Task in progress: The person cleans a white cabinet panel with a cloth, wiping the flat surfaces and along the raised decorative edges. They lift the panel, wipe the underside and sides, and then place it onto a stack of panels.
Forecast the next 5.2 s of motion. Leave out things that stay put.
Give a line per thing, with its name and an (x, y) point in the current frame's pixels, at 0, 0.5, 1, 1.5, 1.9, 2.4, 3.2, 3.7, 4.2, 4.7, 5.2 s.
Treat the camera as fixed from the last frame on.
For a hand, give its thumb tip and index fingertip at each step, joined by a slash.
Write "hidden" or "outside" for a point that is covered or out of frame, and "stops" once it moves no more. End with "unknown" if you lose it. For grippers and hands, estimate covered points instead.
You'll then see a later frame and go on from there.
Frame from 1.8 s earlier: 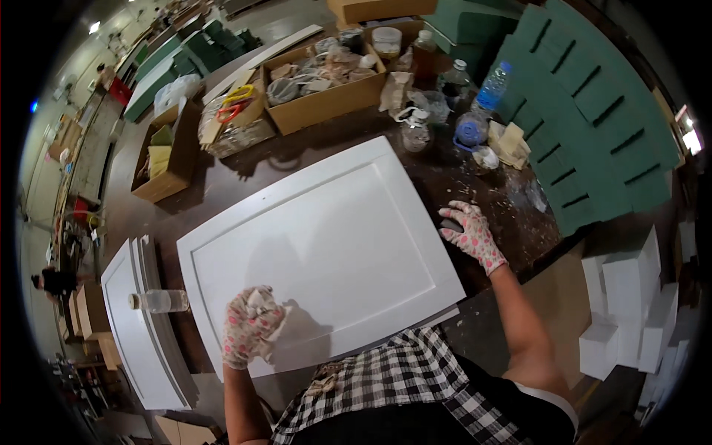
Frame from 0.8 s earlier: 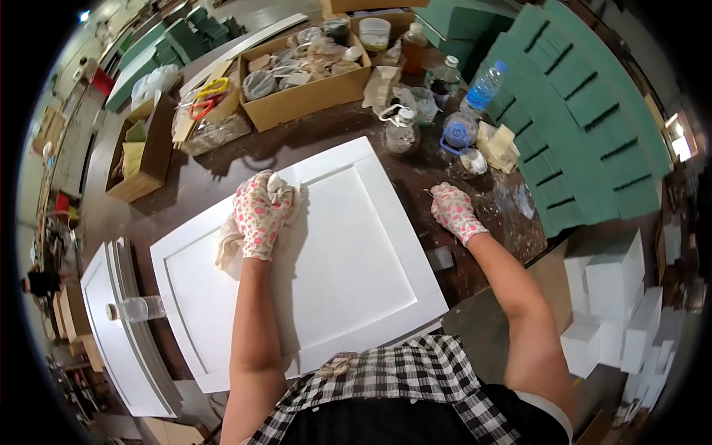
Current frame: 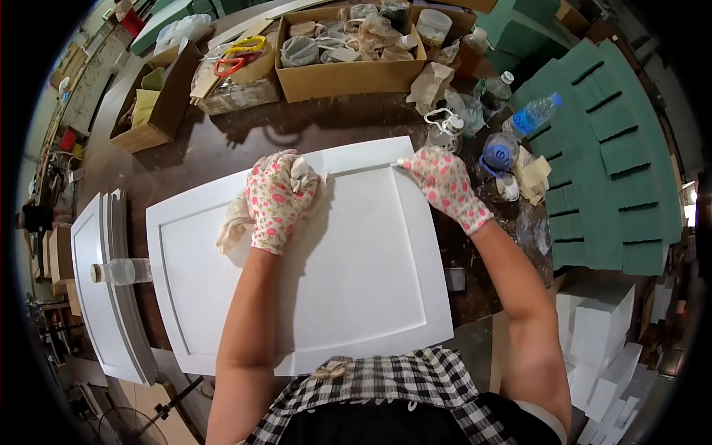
small dark utility knife: (400, 165) (405, 192) (403, 233) (412, 248) (411, 259) (420, 284) (410, 232) (412, 258) (416, 250) (413, 243) (419, 289)
left hand: (306, 179)/(297, 161) (307, 177)/(295, 158) (299, 180)/(289, 160) (304, 178)/(291, 158) (303, 174)/(289, 156) (307, 173)/(297, 161) (309, 170)/(288, 152) (304, 171)/(285, 155) (312, 167)/(292, 156) stops
right hand: (410, 178)/(400, 171) (416, 200)/(407, 193) (415, 232)/(404, 226) (425, 250)/(415, 243) (422, 261)/(412, 254) (425, 283)/(418, 277) (425, 235)/(406, 228) (435, 254)/(408, 250) (436, 262)/(412, 259) (430, 253)/(412, 249) (444, 284)/(415, 283)

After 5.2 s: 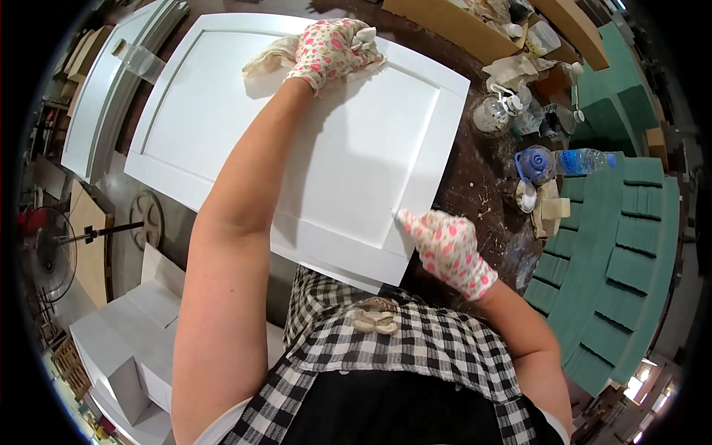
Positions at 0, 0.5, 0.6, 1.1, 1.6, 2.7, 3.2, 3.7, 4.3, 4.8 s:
small dark utility knife: (400, 218) (405, 212) (417, 185) (390, 238) (395, 233) (387, 250) (396, 245) (440, 98) (406, 178) (422, 147)
left hand: (378, 56)/(367, 37) (377, 56)/(362, 41) (379, 55)/(362, 41) (377, 57)/(361, 40) (377, 57)/(363, 37) (377, 61)/(363, 44) (378, 62)/(364, 48) (368, 63)/(360, 44) stops
right hand: (426, 231)/(402, 207) (426, 225)/(407, 204) (433, 208)/(417, 185) (414, 252)/(393, 228) (414, 246)/(395, 224) (410, 255)/(392, 241) (408, 255)/(394, 242) (445, 111)/(445, 109) (413, 189)/(416, 186) (426, 158)/(423, 154)

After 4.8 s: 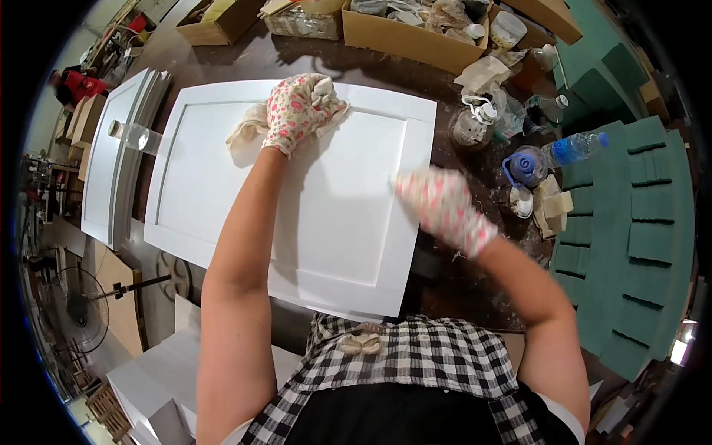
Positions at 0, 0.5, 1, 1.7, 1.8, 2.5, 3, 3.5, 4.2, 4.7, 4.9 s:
white cabinet door panel: (287, 189) (287, 189) (287, 189) (287, 189) (287, 189) (287, 189) (287, 189) (287, 189) (277, 183) (308, 161) (292, 167)
off-white wiping cloth: (271, 120) (273, 116) (301, 147) (274, 215) (255, 222) (175, 198) (169, 199) (218, 221) (456, 219) (483, 198) (490, 241)
small dark utility knife: (396, 184) (402, 175) (369, 303) (370, 300) (370, 295) (485, 236) (487, 226) (417, 254) hidden hidden hidden
left hand: (339, 107)/(323, 84) (343, 103)/(327, 92) (361, 115)/(356, 94) (344, 217)/(340, 182) (322, 225)/(314, 191) (173, 187)/(165, 169) (166, 184)/(155, 170) (204, 210)/(213, 165) (173, 169)/(162, 160) (197, 161)/(186, 151) (188, 164)/(184, 152)
right hand: (404, 192)/(401, 188) (406, 177)/(409, 180) (377, 310)/(366, 303) (366, 305)/(356, 297) (366, 302)/(357, 294) (487, 239)/(487, 229) (482, 227)/(492, 212) (358, 202)/(356, 173) (466, 210)/(470, 187) (490, 176)/(492, 166) (491, 220)/(495, 207)

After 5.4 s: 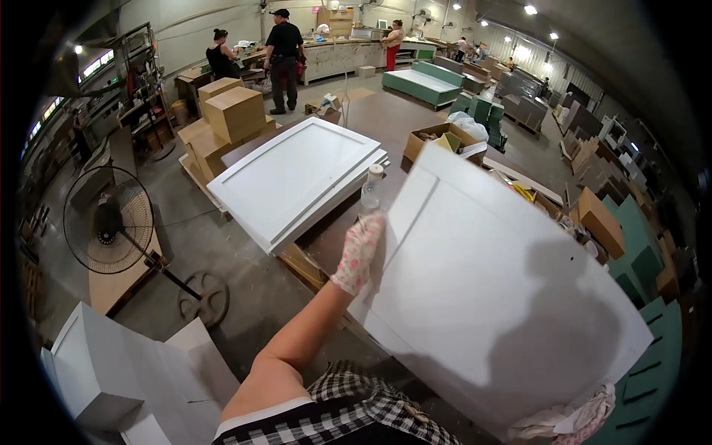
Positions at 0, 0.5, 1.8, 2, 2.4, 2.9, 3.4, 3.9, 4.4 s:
white cabinet door panel: (495, 295) (427, 392) (450, 300) (460, 301) (455, 300) (454, 300) (463, 297) (463, 299) (453, 295)
off-white wiping cloth: (567, 421) hidden (542, 379) (549, 372) (557, 338) (495, 306) (496, 305) (492, 309) (498, 314)
left hand: (378, 215)/(385, 220) (289, 257)/(309, 272) (397, 222)/(397, 218) (403, 222)/(401, 224) (416, 237)/(402, 214) (413, 238)/(401, 220) (414, 236)/(401, 218) (410, 235)/(398, 218) (381, 232)/(378, 230)
right hand: (592, 401)/(597, 389) (562, 441)/(568, 422) (562, 343)/(562, 345) (566, 335)/(566, 334) (577, 311)/(576, 306) (488, 305)/(499, 285) (492, 307)/(502, 286) stops

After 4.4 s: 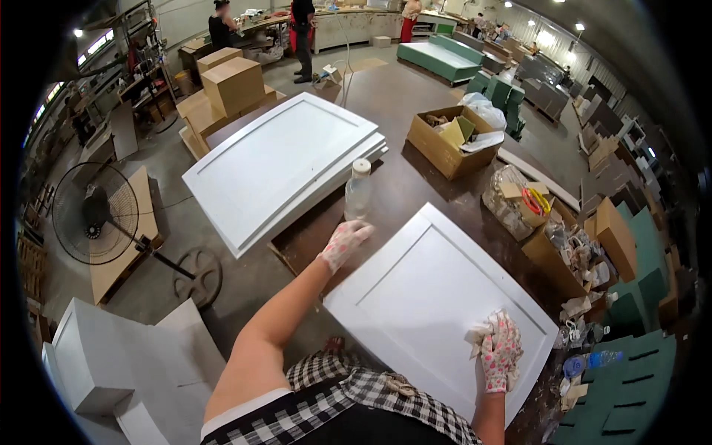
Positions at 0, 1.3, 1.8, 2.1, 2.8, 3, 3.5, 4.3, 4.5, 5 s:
off-white wiping cloth: (492, 343) (493, 340) (523, 316) (480, 319) (465, 299) (455, 286) (456, 295) (484, 298) (448, 234) (447, 235)
clear plastic bottle with white cap: (357, 192) (381, 223) (439, 287) (432, 303) (439, 273) (424, 266) (374, 218) (365, 204) stops
left hand: (372, 235)/(371, 230) (387, 259)/(383, 217) (416, 317)/(423, 272) (411, 324)/(419, 286) (407, 280)/(413, 261) (398, 279)/(407, 248) (384, 230)/(378, 204) (384, 240)/(376, 216) (407, 257)/(392, 227) (408, 260)/(396, 231)
right hand: (486, 337)/(500, 315) (491, 329)/(500, 315) (546, 311)/(549, 288) (491, 310)/(505, 282) (497, 286)/(498, 261) (480, 268)/(481, 247) (482, 276)/(477, 257) (499, 279)/(502, 266) (450, 229)/(456, 211) (436, 229)/(445, 219)

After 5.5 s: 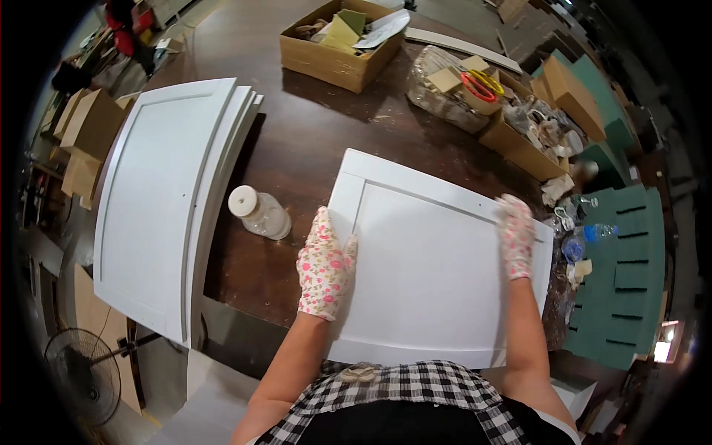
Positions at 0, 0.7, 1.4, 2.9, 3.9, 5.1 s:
white cabinet door panel: (439, 265) (439, 265) (439, 265) (439, 265) (457, 270) (437, 259)
off-white wiping cloth: (507, 222) (464, 218) (522, 295) (473, 355) (343, 347) (531, 304)
left hand: (350, 240)/(319, 209) (330, 235)/(304, 205) (302, 230)/(283, 201) (299, 206)/(280, 181) (362, 223)/(354, 194) (328, 216)/(330, 200)
right hand: (503, 214)/(503, 200) (447, 200)/(449, 183) (517, 307)/(523, 285) (466, 352)/(474, 335) (320, 354)/(304, 333) (535, 277)/(541, 264)

